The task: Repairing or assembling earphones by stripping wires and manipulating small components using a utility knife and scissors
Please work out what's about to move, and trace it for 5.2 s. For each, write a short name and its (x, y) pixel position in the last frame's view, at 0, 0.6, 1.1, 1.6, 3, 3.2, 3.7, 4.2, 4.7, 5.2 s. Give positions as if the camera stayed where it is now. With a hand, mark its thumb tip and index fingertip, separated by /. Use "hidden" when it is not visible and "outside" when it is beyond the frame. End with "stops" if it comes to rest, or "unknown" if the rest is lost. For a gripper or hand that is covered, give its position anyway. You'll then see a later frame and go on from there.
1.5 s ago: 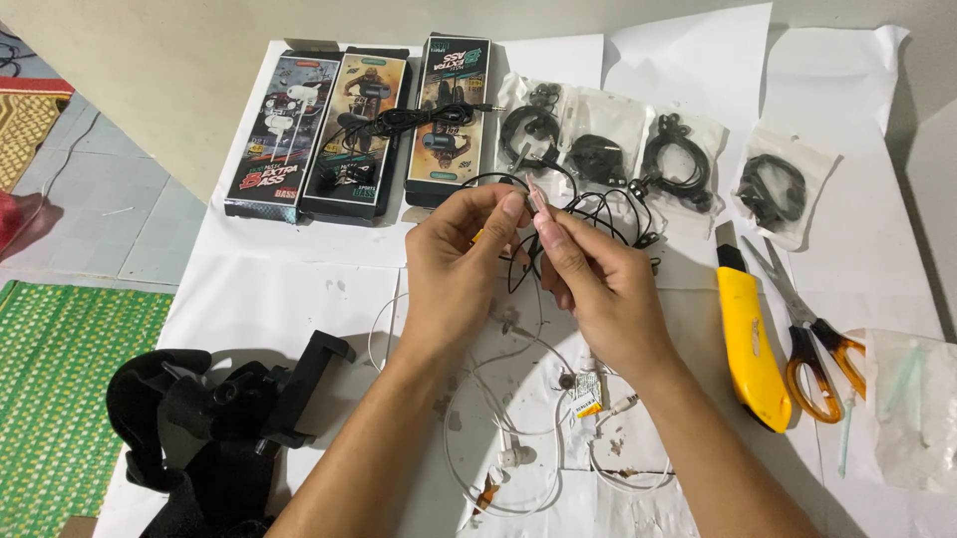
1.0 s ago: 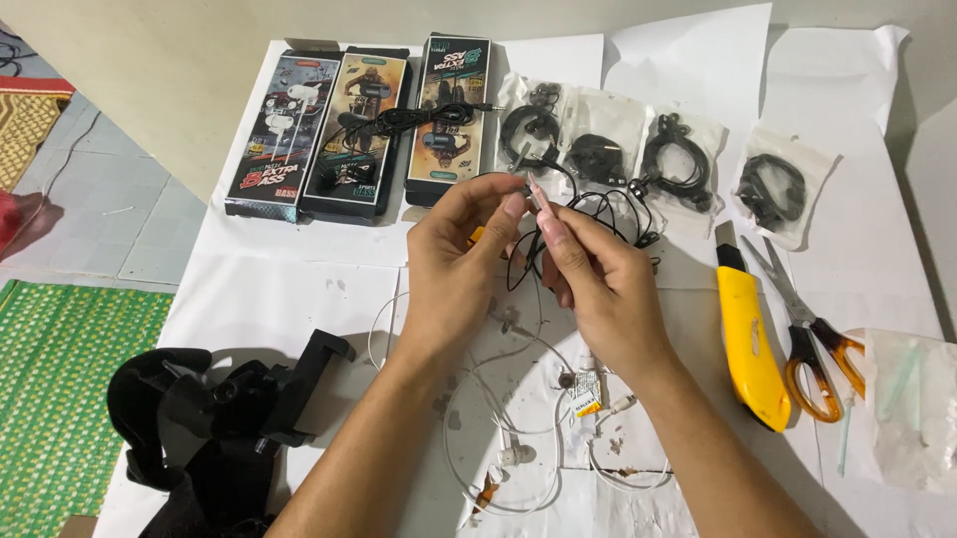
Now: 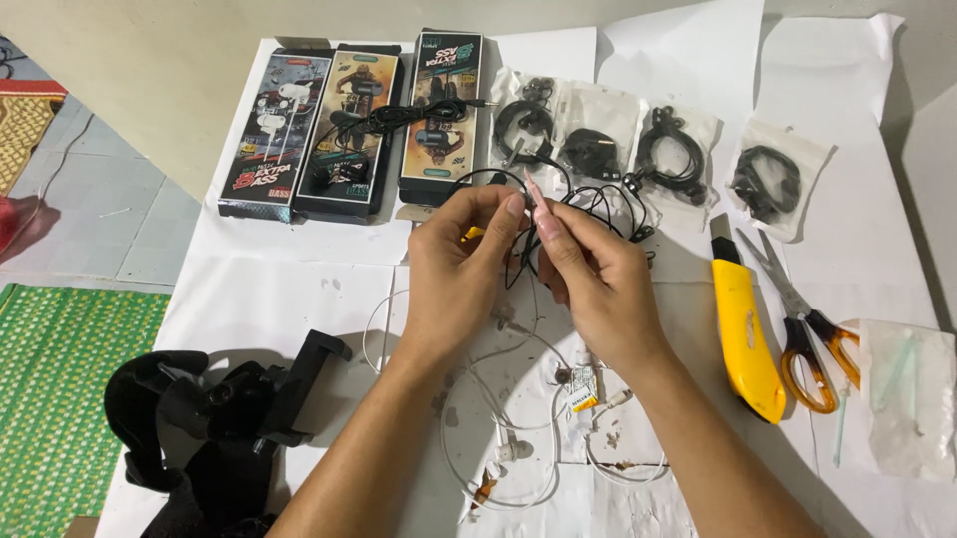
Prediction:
left hand: (516, 203)/(519, 201) (512, 201)/(517, 194) (520, 205)/(521, 194) (523, 204)/(529, 200) (526, 204)/(527, 201) (503, 188)/(510, 187) (515, 195)/(516, 191) (512, 190)/(516, 188) (531, 204)/(528, 200) (520, 193)/(520, 194)

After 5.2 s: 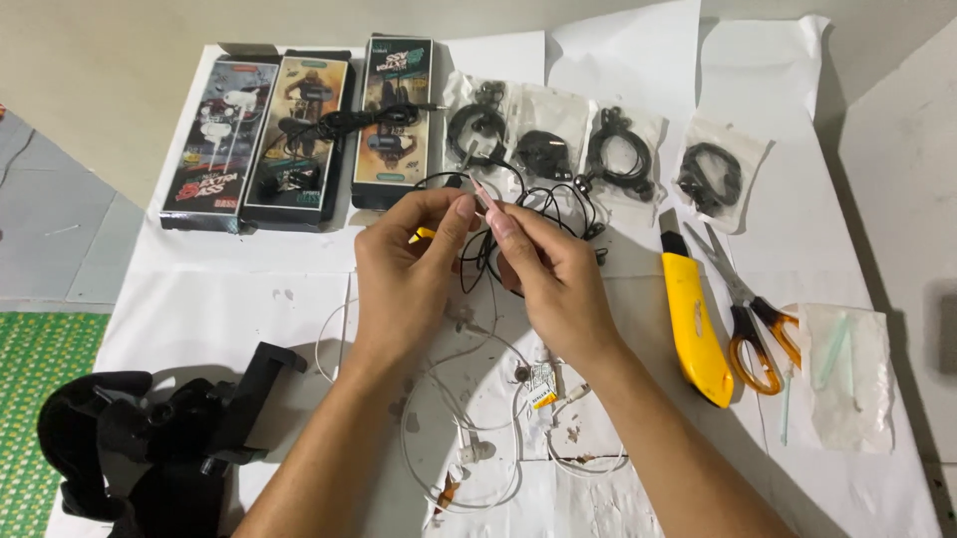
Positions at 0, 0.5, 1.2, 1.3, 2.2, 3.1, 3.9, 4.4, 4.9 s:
pink-handled cleaning brush tool: (495, 214) (491, 218) (545, 214) (549, 214) (537, 231) (562, 209) stops
black wired earphones: (487, 224) (483, 224) (497, 222) (499, 222) (503, 236) (505, 238) (515, 232) (510, 233) (508, 236)
left hand: (470, 199)/(472, 200) (459, 197)/(468, 198) (492, 220)/(483, 190) (495, 221)/(487, 192) (494, 230)/(492, 217) (498, 239)/(491, 216) (507, 234)/(508, 223) (503, 229)/(501, 238) (499, 218)/(502, 227)
right hand: (501, 221)/(479, 207) (494, 225)/(473, 217) (504, 218)/(496, 199) (506, 225)/(502, 209) (509, 227)/(502, 232) (515, 232)/(518, 226) stops

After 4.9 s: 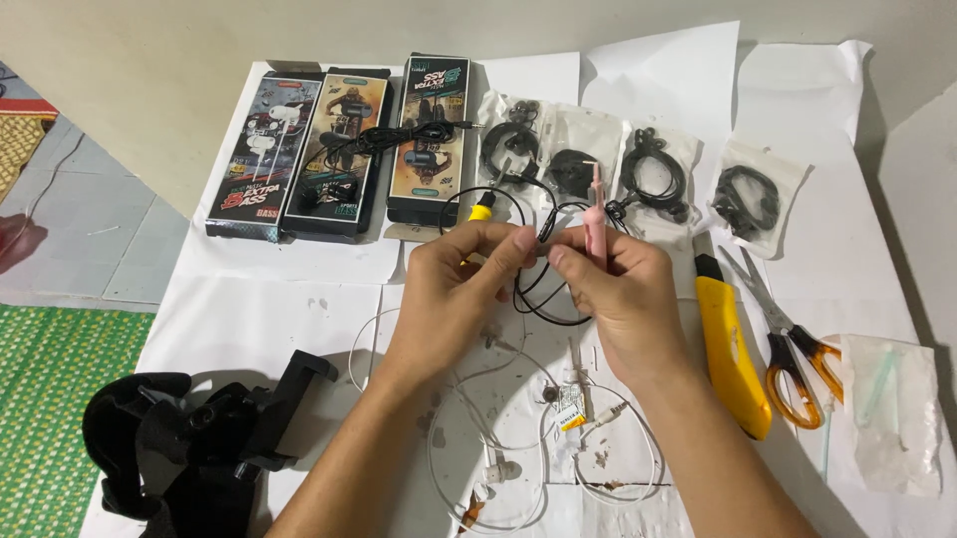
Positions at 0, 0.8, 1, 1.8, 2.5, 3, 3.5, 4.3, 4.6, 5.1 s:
pink-handled cleaning brush tool: (595, 223) (594, 222) (593, 221) (595, 221) (601, 219) (599, 218) (582, 212) (532, 236) stops
left hand: (534, 233)/(536, 242) (533, 256)/(533, 244) (534, 262)/(534, 248) (542, 266)/(540, 248) (535, 243)/(534, 242) (533, 239)/(540, 202) (538, 246)/(534, 222) (514, 233)/(508, 208) (518, 234)/(507, 211) (515, 237)/(491, 176)
right hand: (547, 250)/(551, 245) (547, 252)/(550, 246) (548, 253)/(550, 247) (551, 250)/(552, 244) (551, 247)/(552, 221) (557, 234)/(550, 237) (578, 221)/(548, 239) (533, 244)/(518, 208) stops

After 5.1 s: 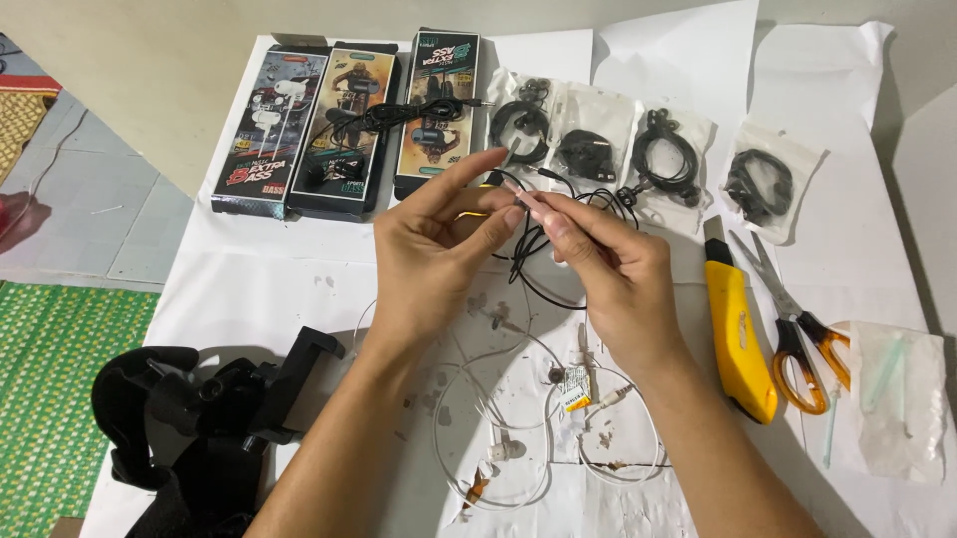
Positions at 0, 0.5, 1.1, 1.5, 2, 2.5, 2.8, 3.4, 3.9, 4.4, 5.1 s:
pink-handled cleaning brush tool: (540, 211) (553, 200) (553, 202) (541, 213) (594, 207) (593, 225) (595, 227) (585, 225) (606, 208) (656, 175) (645, 179)
left hand: (525, 216)/(502, 154) (533, 222)/(506, 147) (528, 222)/(497, 148) (520, 219)/(491, 148) (537, 222)/(528, 197) (544, 220)/(539, 203) (548, 227)/(539, 214) (535, 226)/(529, 212) (532, 230)/(532, 218) (516, 220)/(511, 215) (495, 295)/(491, 281)
right hand: (544, 220)/(532, 194) (567, 208)/(550, 181) (563, 209)/(547, 180) (535, 221)/(524, 191) (550, 218)/(552, 207) (544, 222)/(550, 218) (552, 224)/(557, 222) (559, 227)/(560, 224) (566, 220)/(560, 223) (608, 211)/(589, 191) (600, 212)/(579, 201)

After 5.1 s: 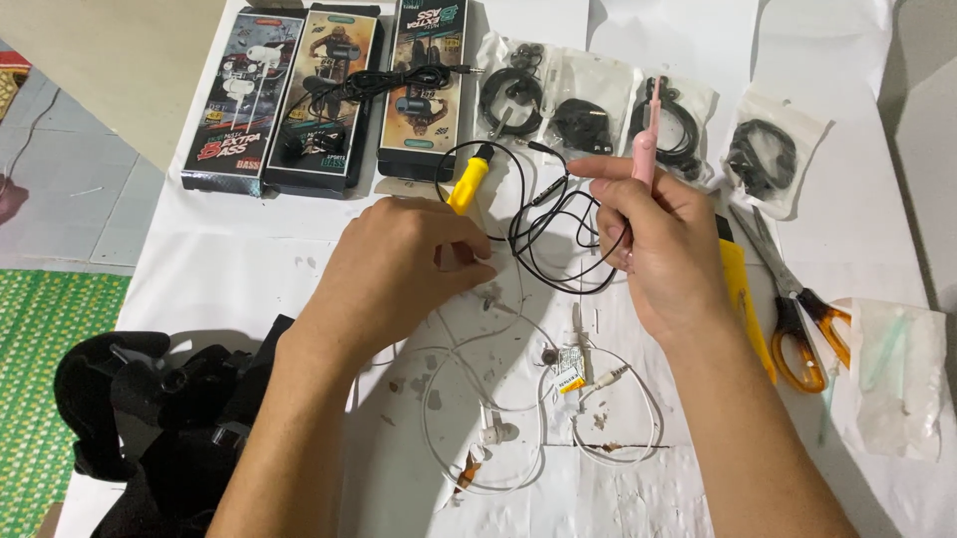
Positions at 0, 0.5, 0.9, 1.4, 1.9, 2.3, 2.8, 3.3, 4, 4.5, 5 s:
pink-handled cleaning brush tool: (644, 149) (643, 148) (640, 150) (639, 150) (626, 158) (543, 185) (533, 190) stops
white wired earphones: (505, 387) (505, 387) (505, 387) (517, 394) (514, 349) (506, 342) stops
left hand: (486, 275)/(481, 260) (487, 273)/(480, 265) (491, 388)/(522, 366) (480, 434)/(494, 434) (499, 202)/(534, 198) (475, 170)/(501, 167) (485, 173)/(501, 173) (477, 174)/(493, 176) stops
right hand: (596, 186)/(574, 174) (593, 185)/(573, 176) (593, 187)/(572, 178) (593, 189)/(572, 180) (583, 187)/(562, 176) (560, 199)/(530, 157) (547, 203)/(519, 165) (540, 209)/(516, 168) (543, 201)/(514, 177) stops

